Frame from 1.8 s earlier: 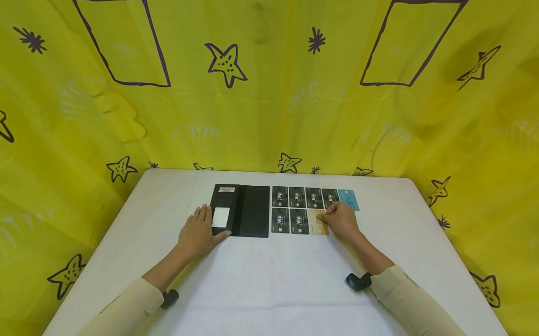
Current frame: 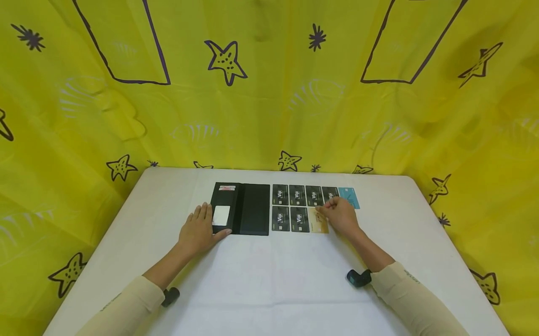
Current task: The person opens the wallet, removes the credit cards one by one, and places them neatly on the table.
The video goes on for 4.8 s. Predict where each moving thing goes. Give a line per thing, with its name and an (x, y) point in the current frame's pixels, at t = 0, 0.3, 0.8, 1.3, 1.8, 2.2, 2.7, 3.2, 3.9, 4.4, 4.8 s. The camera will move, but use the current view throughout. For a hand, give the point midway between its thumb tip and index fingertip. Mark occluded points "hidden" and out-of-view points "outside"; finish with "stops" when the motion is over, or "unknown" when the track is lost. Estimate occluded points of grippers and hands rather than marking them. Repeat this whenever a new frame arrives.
right hand: (326, 210) (319, 204) (298, 199) (273, 198) (251, 197) (245, 194) (245, 188) (241, 189) stops

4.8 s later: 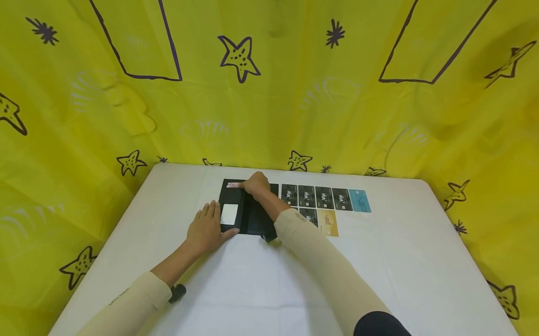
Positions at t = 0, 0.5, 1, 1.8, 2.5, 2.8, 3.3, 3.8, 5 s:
white card with red circles: (235, 186) (234, 184) (235, 183) (236, 180) (239, 172) (245, 175) (252, 182) (258, 193) (271, 215)
right hand: (248, 186) (247, 184) (248, 181) (245, 177) (251, 165) (256, 166) (263, 171) (268, 181) (280, 203)

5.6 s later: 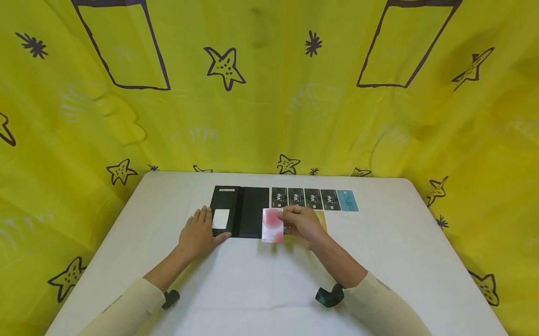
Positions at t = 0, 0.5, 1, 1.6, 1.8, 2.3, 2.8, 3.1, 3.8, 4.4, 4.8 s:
white card with red circles: (273, 225) (290, 234) (303, 236) (321, 236) (328, 235) (338, 234) (343, 237) (344, 236) (340, 227) stops
right hand: (282, 215) (300, 223) (313, 225) (332, 225) (338, 224) (349, 225) (355, 226) (354, 230) (349, 221) stops

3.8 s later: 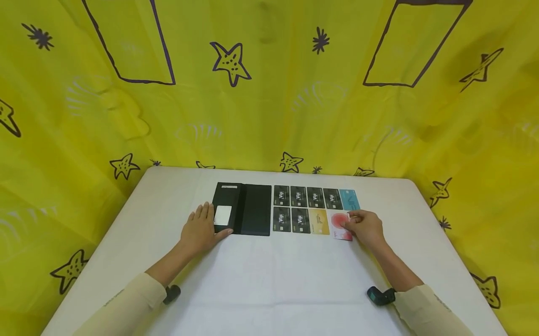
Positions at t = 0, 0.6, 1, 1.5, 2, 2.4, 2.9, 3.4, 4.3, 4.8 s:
right hand: (351, 221) (349, 221) (348, 220) (346, 219) (346, 218) (346, 218) (345, 218) (346, 216) (322, 204) (289, 198)

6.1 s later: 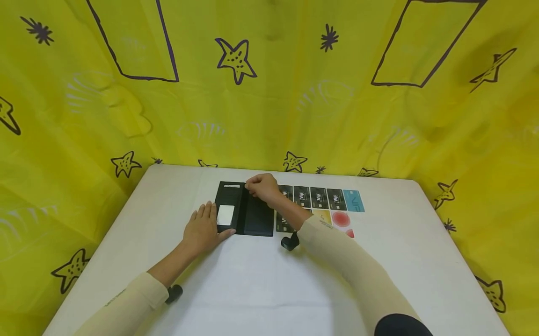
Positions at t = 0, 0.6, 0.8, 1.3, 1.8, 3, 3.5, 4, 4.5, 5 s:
pale lavender card: (232, 186) (232, 186) (232, 186) (232, 186) (231, 184) (230, 178) (231, 175) (233, 173) (238, 176) (243, 184)
right hand: (250, 186) (247, 185) (246, 185) (245, 186) (242, 186) (244, 175) (240, 172) (243, 165) (247, 167) (252, 174)

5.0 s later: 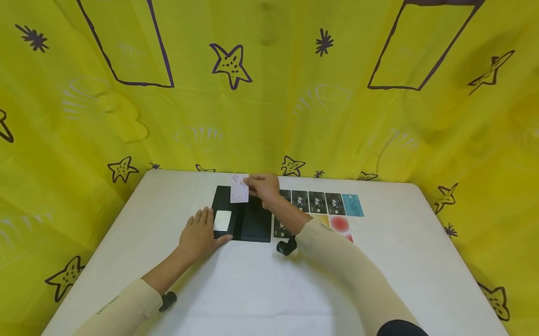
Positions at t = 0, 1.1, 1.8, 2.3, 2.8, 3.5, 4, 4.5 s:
pale lavender card: (240, 189) (259, 205) (273, 215) (289, 219) (312, 223) (336, 230) (349, 231) (363, 232)
right hand: (249, 179) (268, 195) (282, 205) (298, 209) (320, 213) (345, 220) (357, 222) (372, 224)

